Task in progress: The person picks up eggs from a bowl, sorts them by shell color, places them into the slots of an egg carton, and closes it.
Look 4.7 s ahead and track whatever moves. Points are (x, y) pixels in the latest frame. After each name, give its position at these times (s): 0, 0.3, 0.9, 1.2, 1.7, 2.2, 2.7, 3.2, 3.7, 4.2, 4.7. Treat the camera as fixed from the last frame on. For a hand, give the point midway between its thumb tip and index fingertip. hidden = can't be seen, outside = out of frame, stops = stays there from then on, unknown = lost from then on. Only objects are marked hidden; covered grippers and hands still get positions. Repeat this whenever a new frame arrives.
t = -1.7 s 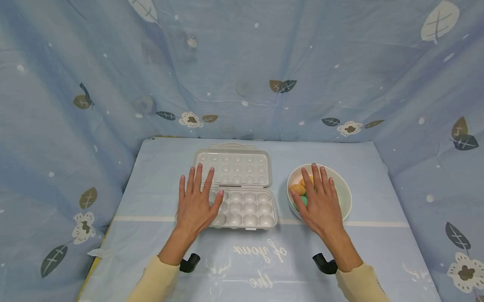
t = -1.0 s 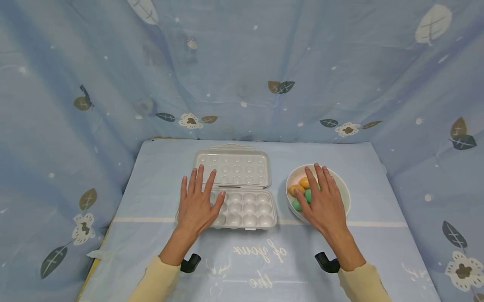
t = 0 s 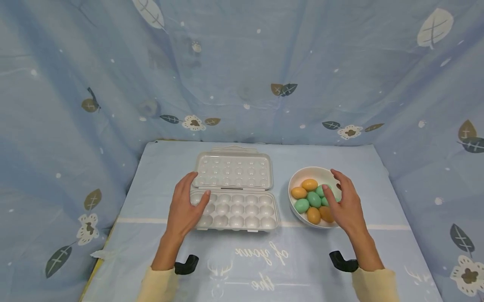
orange egg: (299, 193) (299, 193) (299, 193) (299, 193) (299, 193) (299, 193) (299, 193) (298, 192) (299, 192) (303, 188) (301, 178)
left hand: (201, 183) (199, 189) (196, 204) (197, 208) (199, 218) (199, 223) (199, 223) (199, 223) (199, 223) (195, 223) (195, 224)
right hand: (325, 179) (329, 181) (329, 185) (327, 187) (319, 190) (306, 198) (300, 193) (296, 191) (295, 191) (300, 187) (297, 178)

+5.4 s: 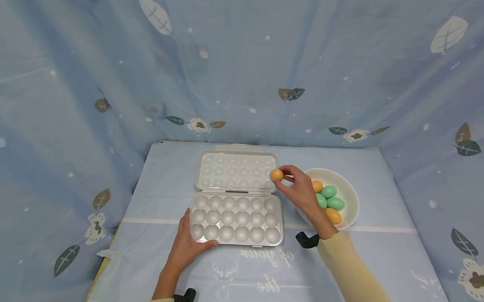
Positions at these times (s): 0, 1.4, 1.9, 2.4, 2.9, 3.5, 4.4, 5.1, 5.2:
orange egg: (277, 175) (225, 195) (214, 199) (206, 202) (200, 201) stops
right hand: (274, 176) (221, 196) (209, 200) (201, 202) (197, 202) (196, 202) (196, 203) (198, 191) (200, 189)

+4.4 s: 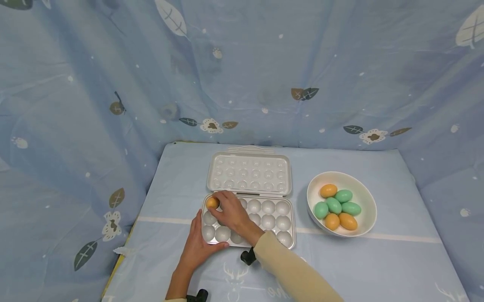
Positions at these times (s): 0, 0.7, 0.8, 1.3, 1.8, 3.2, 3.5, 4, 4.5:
right hand: (208, 202) (211, 190) (213, 188) (231, 177) (266, 165) (334, 173) (333, 178) (328, 186) (324, 191)

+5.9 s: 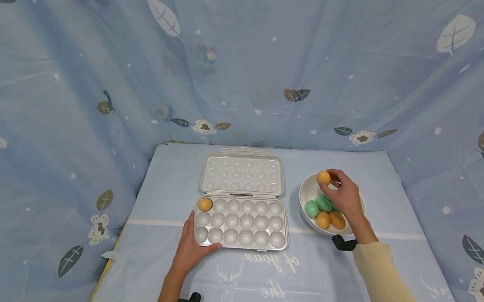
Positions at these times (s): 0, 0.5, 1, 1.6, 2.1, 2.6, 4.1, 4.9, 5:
orange egg: (324, 178) (313, 172) (292, 172) (265, 178) (243, 186) (229, 192) (219, 205) stops
right hand: (322, 178) (312, 172) (289, 172) (262, 178) (239, 187) (225, 194) (215, 206) (222, 196) (224, 194)

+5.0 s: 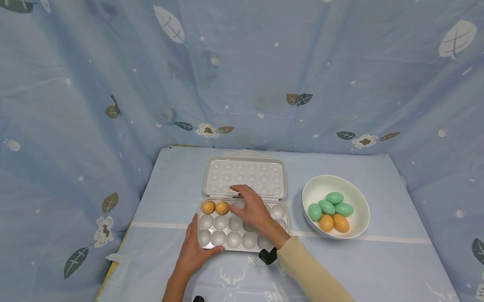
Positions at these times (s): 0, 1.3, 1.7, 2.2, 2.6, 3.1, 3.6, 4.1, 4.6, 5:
orange egg: (341, 223) (341, 223) (341, 223) (341, 223) (341, 223) (341, 223) (341, 223) (340, 222) (340, 221) (340, 209)
right hand: (227, 197) (273, 178) (294, 177) (320, 183) (337, 191) (347, 205) (341, 220) (336, 221) (336, 220) (337, 208)

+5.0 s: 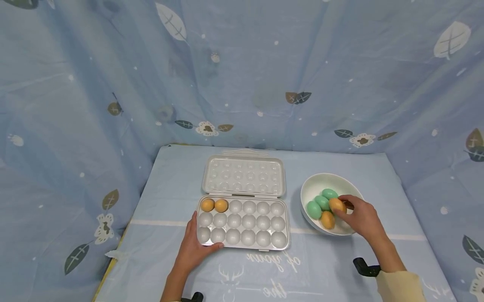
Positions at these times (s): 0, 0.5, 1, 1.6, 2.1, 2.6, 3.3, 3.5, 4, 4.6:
orange egg: (337, 206) (329, 190) (313, 185) (290, 181) (274, 182) (252, 189) (232, 203) (231, 205) stops
right hand: (335, 206) (328, 190) (312, 185) (289, 180) (272, 183) (251, 190) (230, 204) (229, 206) stops

